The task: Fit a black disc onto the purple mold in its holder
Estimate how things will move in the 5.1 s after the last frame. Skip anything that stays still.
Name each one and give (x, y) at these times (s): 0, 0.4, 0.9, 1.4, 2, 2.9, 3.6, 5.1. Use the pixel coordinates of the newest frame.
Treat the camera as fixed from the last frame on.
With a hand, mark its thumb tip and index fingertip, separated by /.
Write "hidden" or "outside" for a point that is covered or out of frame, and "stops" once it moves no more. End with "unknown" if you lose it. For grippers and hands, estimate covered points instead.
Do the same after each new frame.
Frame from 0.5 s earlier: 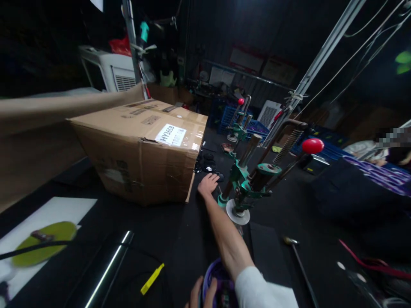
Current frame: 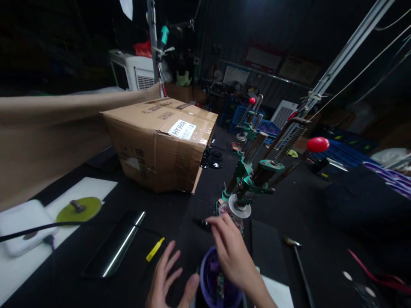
purple round mold: (218, 279) (218, 279) (218, 279) outside (224, 274) (234, 234) (231, 210) outside
gray square holder: outside outside outside outside outside (247, 267) (240, 227) hidden
glossy black disc: (204, 223) outside outside outside (233, 281) (244, 235) hidden outside
press lever with red knob: (299, 161) (299, 161) (299, 161) (299, 161) (299, 161) (299, 161) (285, 225) (304, 163)
right hand: (213, 225)/(202, 217) outside outside outside outside/(235, 253) (262, 251)/(266, 225) (276, 273)/(285, 282) outside/(258, 307)

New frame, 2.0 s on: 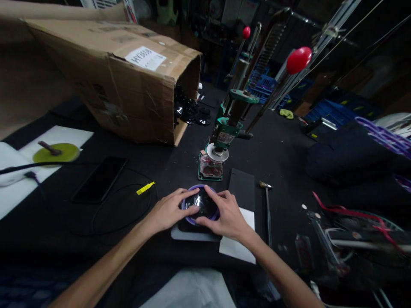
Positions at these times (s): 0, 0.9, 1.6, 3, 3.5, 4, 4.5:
purple round mold: (200, 205) (212, 179) (213, 162) (199, 231) (175, 248) (196, 201) (197, 201)
gray square holder: (196, 228) (214, 194) (215, 170) hidden (202, 276) (198, 228) (198, 228)
glossy black disc: (201, 204) (215, 174) hidden (193, 238) (170, 257) (195, 205) (194, 204)
press lever with red knob: (279, 87) (279, 87) (252, 162) (278, 90) stops
small hammer: (268, 212) (268, 212) (268, 212) (268, 212) (268, 212) (273, 213) (235, 226)
left hand: (197, 207)/(198, 190) (212, 204)/(198, 170) (213, 180)/(201, 154) (190, 262)/(181, 211) (166, 275)/(157, 223) (194, 223)/(182, 184) (195, 228)/(184, 186)
right hand: (198, 221)/(204, 186) (228, 184)/(237, 166) (232, 193)/(240, 199) (216, 241)/(219, 220) (253, 209)/(258, 206) (264, 187)/(269, 184) (208, 221)/(204, 211)

